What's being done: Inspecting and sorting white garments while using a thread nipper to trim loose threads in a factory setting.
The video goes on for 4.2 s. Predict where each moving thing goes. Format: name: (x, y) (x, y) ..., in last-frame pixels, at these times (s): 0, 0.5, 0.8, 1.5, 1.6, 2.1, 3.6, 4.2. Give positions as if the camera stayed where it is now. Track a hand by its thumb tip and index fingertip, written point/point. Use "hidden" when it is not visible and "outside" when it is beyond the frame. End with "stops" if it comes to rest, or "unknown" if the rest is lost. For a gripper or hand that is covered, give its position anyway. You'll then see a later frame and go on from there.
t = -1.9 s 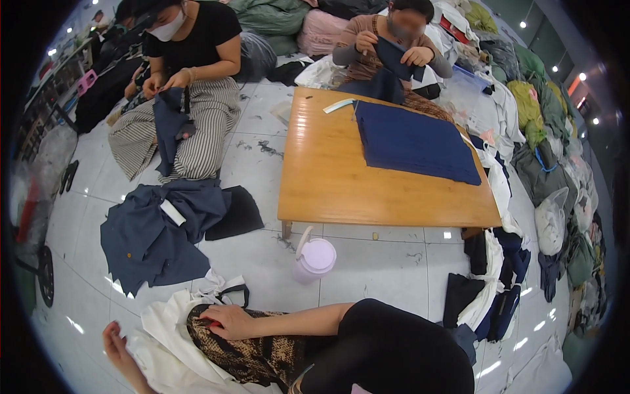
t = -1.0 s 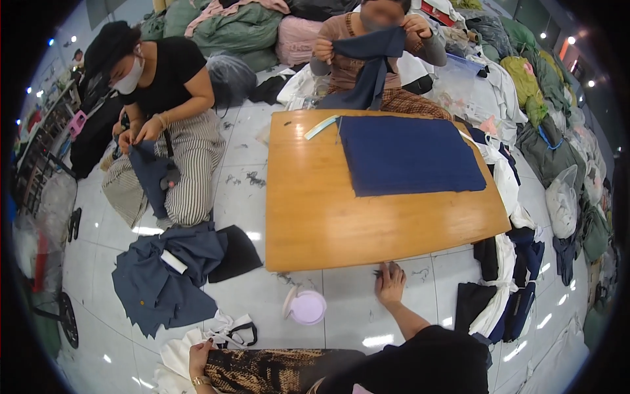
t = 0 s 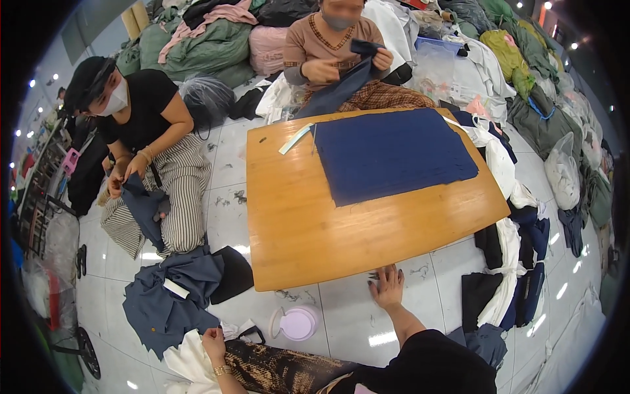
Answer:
blue-grey fabric panel with pocket slit: hidden hidden hidden hidden hidden (189, 301) (230, 293) (230, 290)
thread nipper: (374, 276) (374, 276) (374, 275) (376, 276) (376, 276) (386, 270) (393, 276) (392, 276)
left hand: (218, 329)/(219, 333) (215, 329)/(217, 333) (215, 329)/(217, 333) (215, 329)/(216, 333) (216, 329)/(218, 333) (223, 320)/(223, 323) (259, 303)/(252, 312) (221, 289)/(212, 277)

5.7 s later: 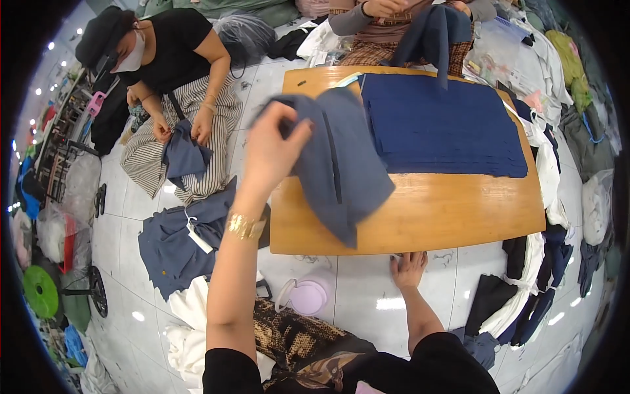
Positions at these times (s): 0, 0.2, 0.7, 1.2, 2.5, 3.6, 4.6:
left hand: (306, 135)/(291, 126) (324, 173)/(317, 147) (327, 207)/(341, 201) (334, 208)/(341, 202) (331, 207)/(336, 198) (335, 208)/(337, 178) (333, 214)/(350, 203)

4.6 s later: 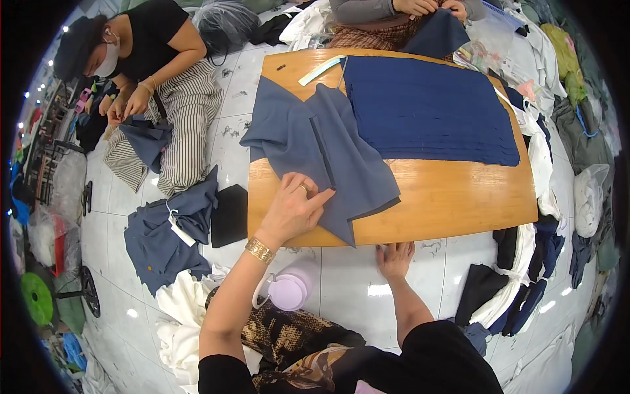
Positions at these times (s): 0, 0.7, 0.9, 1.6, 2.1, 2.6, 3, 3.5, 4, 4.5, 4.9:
left hand: (315, 203)/(332, 192) (318, 203)/(329, 194) (318, 202)/(328, 194) (316, 203)/(330, 194) (318, 202)/(325, 196) (320, 199)/(329, 192) (320, 201)/(329, 193) (321, 199)/(325, 176) (321, 191)/(314, 153) (295, 146)/(292, 125) (307, 199)/(319, 182)

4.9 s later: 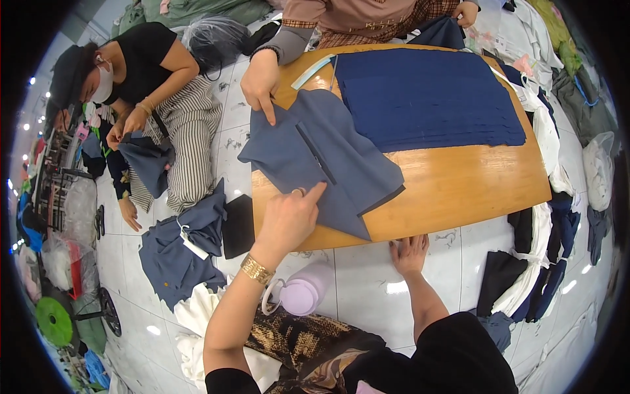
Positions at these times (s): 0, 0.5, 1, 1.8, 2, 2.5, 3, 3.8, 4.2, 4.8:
thread nipper: hidden hidden (402, 235) (409, 228) (411, 228) (418, 235) (408, 231) stops
left hand: (310, 203)/(321, 185) (313, 211)/(325, 194) (241, 254)/(238, 233) (275, 338)/(230, 317) (277, 336)/(232, 315) (277, 338)/(233, 316) (274, 340)/(229, 319) (275, 251)/(264, 232) (278, 250)/(265, 234) (280, 256)/(260, 242)
right hand: (393, 246)/(404, 231) (394, 247)/(405, 230) (400, 242)/(409, 224) (408, 231)/(415, 213) (408, 230)/(414, 213) (410, 234)/(416, 217) stops

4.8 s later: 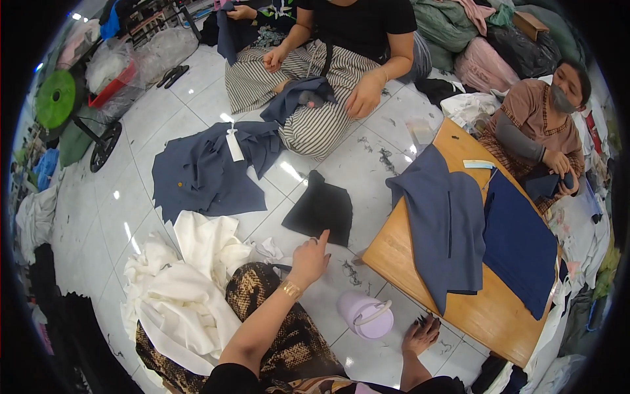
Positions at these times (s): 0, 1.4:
left hand: (328, 259)/(324, 234) (293, 291)/(287, 278)

